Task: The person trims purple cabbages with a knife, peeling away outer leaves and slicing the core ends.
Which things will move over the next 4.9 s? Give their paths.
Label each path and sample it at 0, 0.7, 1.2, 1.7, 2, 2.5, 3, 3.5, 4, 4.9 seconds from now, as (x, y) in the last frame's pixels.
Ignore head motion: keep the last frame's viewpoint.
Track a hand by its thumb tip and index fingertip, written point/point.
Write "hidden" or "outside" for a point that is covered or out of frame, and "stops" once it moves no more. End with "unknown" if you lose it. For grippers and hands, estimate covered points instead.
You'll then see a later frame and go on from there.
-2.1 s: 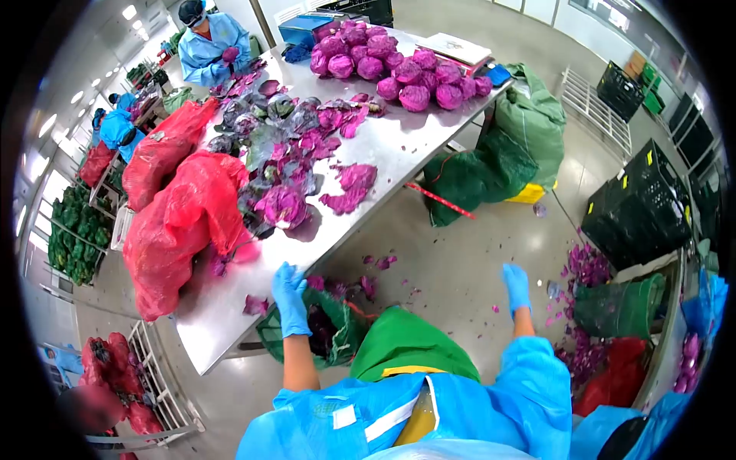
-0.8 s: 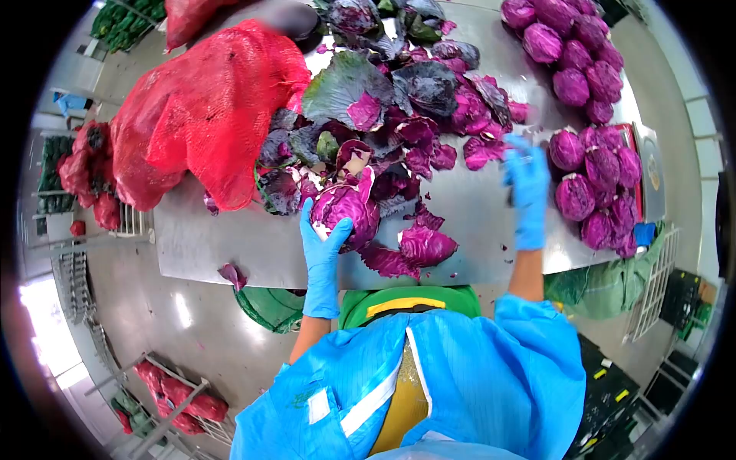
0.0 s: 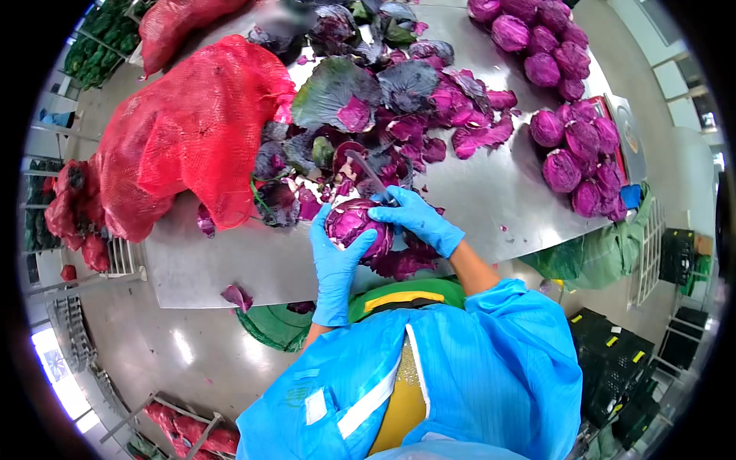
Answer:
purple cabbage head: (358, 228) (332, 238) (314, 267) (353, 223) (350, 221) (346, 222) (353, 203) (343, 218) (333, 219) (330, 225)
curved steel knife: (371, 176) (370, 182) (435, 142) (356, 194) (348, 219) (412, 144) (352, 201) (411, 133) (347, 194) (332, 201)
left hand: (372, 235)/(328, 207) (366, 233)/(323, 204) (324, 256)/(306, 220) (373, 235)/(324, 193) (374, 234)/(320, 195) (365, 242)/(312, 201) (375, 222)/(319, 184) (357, 230)/(308, 195) (337, 223)/(298, 205) (348, 230)/(299, 213)
right hand: (371, 213)/(373, 205) (378, 208)/(381, 203) (428, 172)/(429, 164) (370, 228)/(368, 194) (374, 220)/(369, 192) (411, 184)/(428, 146) (369, 212)/(368, 180) (415, 165)/(422, 161) (355, 218)/(361, 183) (364, 221)/(371, 209)

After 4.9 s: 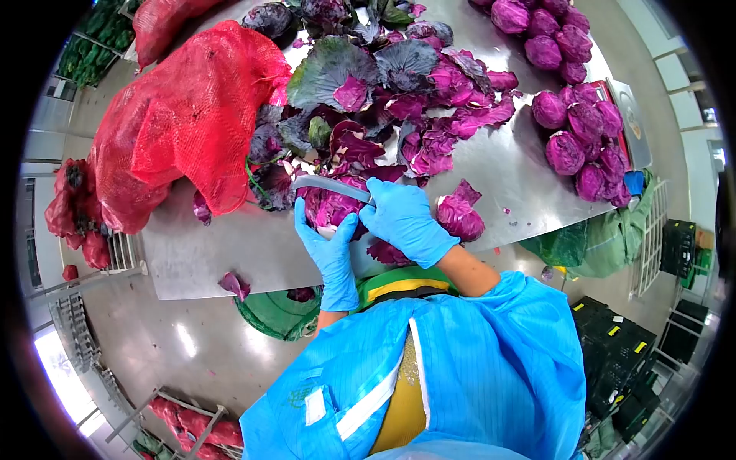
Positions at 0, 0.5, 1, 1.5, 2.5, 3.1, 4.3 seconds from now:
purple cabbage head: (333, 209) (328, 212) (335, 205) (334, 199) (341, 217) (320, 233) (321, 215)
curved steel knife: (336, 186) (385, 163) (351, 191) (341, 188) (372, 136) (386, 111) (334, 191)
left hand: (353, 216)/(303, 200) (351, 234)/(288, 195) (355, 221)/(307, 180) (353, 213)/(306, 179) (356, 239)/(310, 186) (335, 236)/(292, 210) (341, 233)/(295, 197)
right hand: (369, 207)/(376, 195) (396, 183)/(396, 154) (375, 215)/(378, 205) (360, 204)/(370, 202) (362, 177)/(369, 167) (378, 145)/(390, 116) (335, 213)/(340, 184)

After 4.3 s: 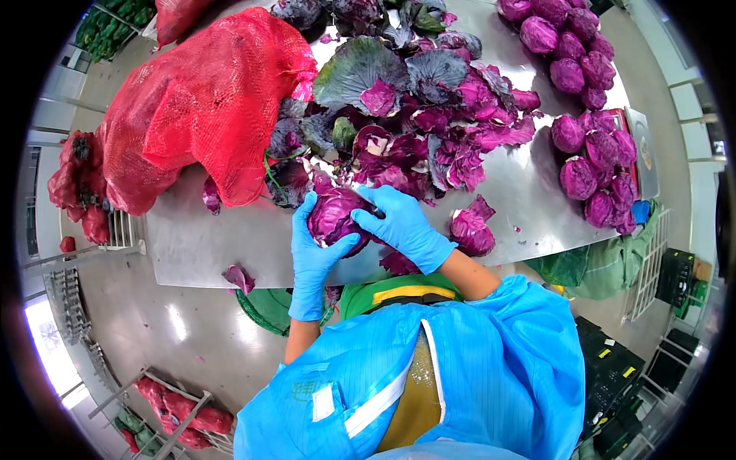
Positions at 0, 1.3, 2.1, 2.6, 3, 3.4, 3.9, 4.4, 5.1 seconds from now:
purple cabbage head: (339, 219) (345, 212) (338, 221) (353, 204) (328, 216) (344, 220) (327, 243) (349, 208) (342, 205)
curved steel knife: (354, 195) (333, 198) (393, 126) (351, 174) (387, 146) (354, 188) (405, 137) (391, 203) (345, 195)
left hand: (358, 239)/(313, 198) (358, 234)/(328, 179) (357, 244)/(314, 200) (367, 232)/(329, 175) (343, 240)/(300, 198) (367, 258)/(316, 194) (309, 273)/(312, 208) (368, 230)/(310, 181) (367, 225)/(310, 182)
right hand: (354, 218)/(361, 189) (368, 186)/(355, 164) (409, 147)/(413, 139) (361, 193)/(360, 168) (401, 170)/(407, 148) (358, 210)/(352, 181) (416, 158)/(422, 130) (407, 236)/(400, 226) (367, 215)/(378, 214)

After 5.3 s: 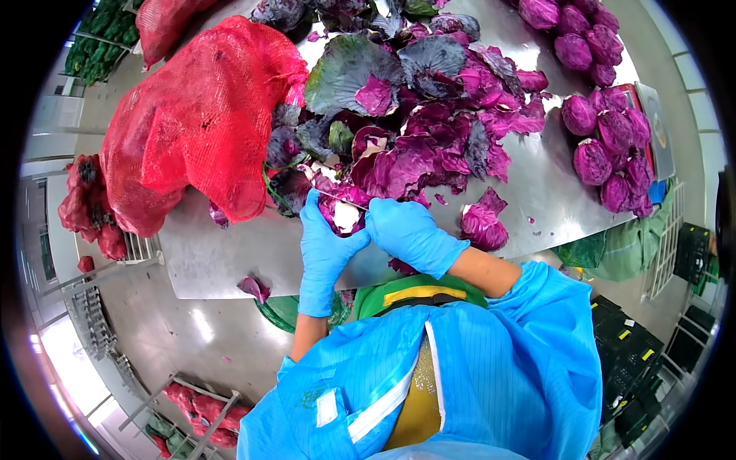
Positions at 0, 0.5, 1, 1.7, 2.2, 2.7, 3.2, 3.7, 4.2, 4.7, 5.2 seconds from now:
purple cabbage head: (344, 209) (347, 209) (352, 214) (333, 252) (347, 231) (348, 222) (347, 218) (351, 223) (348, 225) (349, 218) (347, 228)
curved steel knife: (344, 200) (346, 199) (358, 165) (375, 200) (388, 225) (350, 226) (349, 218) (351, 216) (343, 207) (339, 252) (353, 199)
cupped purple cabbage leaf: hidden hidden (360, 186) (411, 173) (440, 146) stops
left hand: (371, 231)/(311, 191) (377, 230)/(311, 194) (381, 232)/(312, 203) (321, 276)/(311, 233) (368, 250)/(315, 208) (371, 240)/(315, 205) (375, 236)/(317, 202) (375, 241)/(321, 198) (370, 248)/(319, 201) (369, 244)/(324, 194) (367, 253)/(317, 205)
right hand: (373, 222)/(380, 217) (381, 218)/(382, 212) (376, 191)/(385, 186) (424, 167)/(429, 154) (394, 253)/(396, 253) (369, 238)/(380, 236) (374, 234)/(379, 228) (357, 239)/(345, 204) (361, 232)/(346, 190) (369, 227)/(342, 210) (360, 232)/(352, 185)

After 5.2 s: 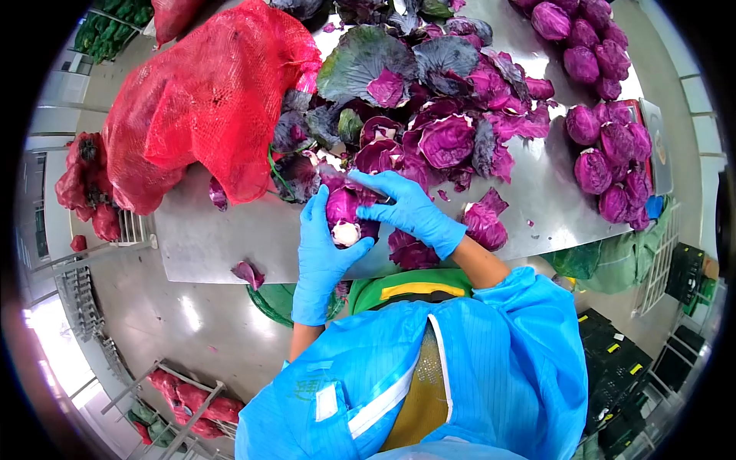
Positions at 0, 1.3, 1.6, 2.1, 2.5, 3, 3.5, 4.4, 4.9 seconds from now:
purple cabbage head: (351, 215) (357, 223) (361, 229) (363, 231) (370, 235) (329, 235) (344, 235) (335, 228) (330, 228)
curved steel knife: (359, 186) (340, 180) (349, 193) (352, 200) (381, 194) (367, 180) (332, 265) (384, 164) (387, 167)
left hand: (369, 243)/(322, 191) (379, 247)/(323, 194) (384, 253)/(333, 202) (392, 251)/(332, 204) (394, 252)/(338, 212) (288, 249)/(316, 219) (322, 244)/(334, 219) (285, 232)/(331, 204) (278, 225)/(311, 191)
right hand: (363, 220)/(359, 172) (352, 218)/(357, 186) (375, 192)/(376, 176) (368, 224)/(381, 203) (401, 198)/(405, 187) (368, 226)/(365, 185) (365, 231)/(356, 214) (373, 211)/(367, 178) (374, 203)/(366, 198)

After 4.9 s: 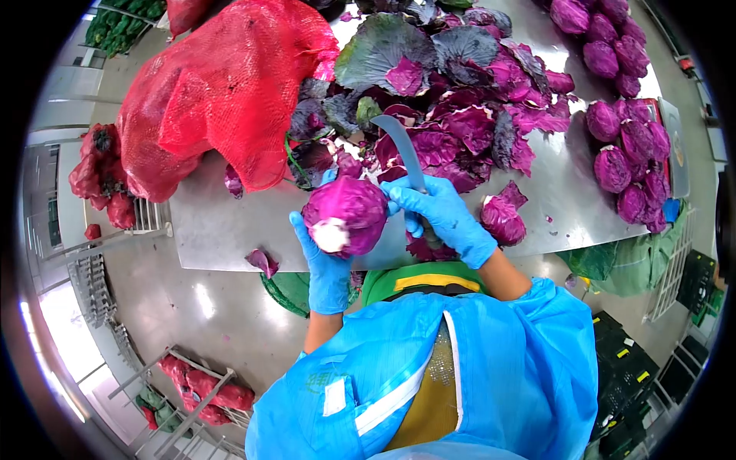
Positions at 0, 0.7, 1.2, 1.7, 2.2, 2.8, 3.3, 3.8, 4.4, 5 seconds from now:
purple cabbage head: (346, 216) (340, 212) (325, 221) (349, 243) (369, 243) (365, 227) (383, 203) (386, 203) (363, 219) (376, 214)
curved steel knife: (406, 155) (385, 158) (405, 160) (365, 169) (371, 155) (411, 126) (438, 146) (427, 143) (392, 192) (383, 201)
left hand: (293, 213)/(327, 179) (292, 217)/(327, 195) (314, 216)/(354, 191) (326, 220)/(386, 214) (348, 217)/(410, 223) (318, 219)/(378, 190) (391, 254)/(349, 157) (395, 244)/(352, 160) (378, 233)/(333, 187) (392, 228)/(337, 176)
right hand: (391, 192)/(383, 187) (385, 184)/(377, 201) (400, 187)/(389, 191) (370, 212)/(361, 188) (364, 188)/(357, 186) (400, 162)/(393, 165) (412, 189)/(404, 163) (410, 184)/(403, 167) (409, 226)/(405, 201) (425, 212)/(414, 188)

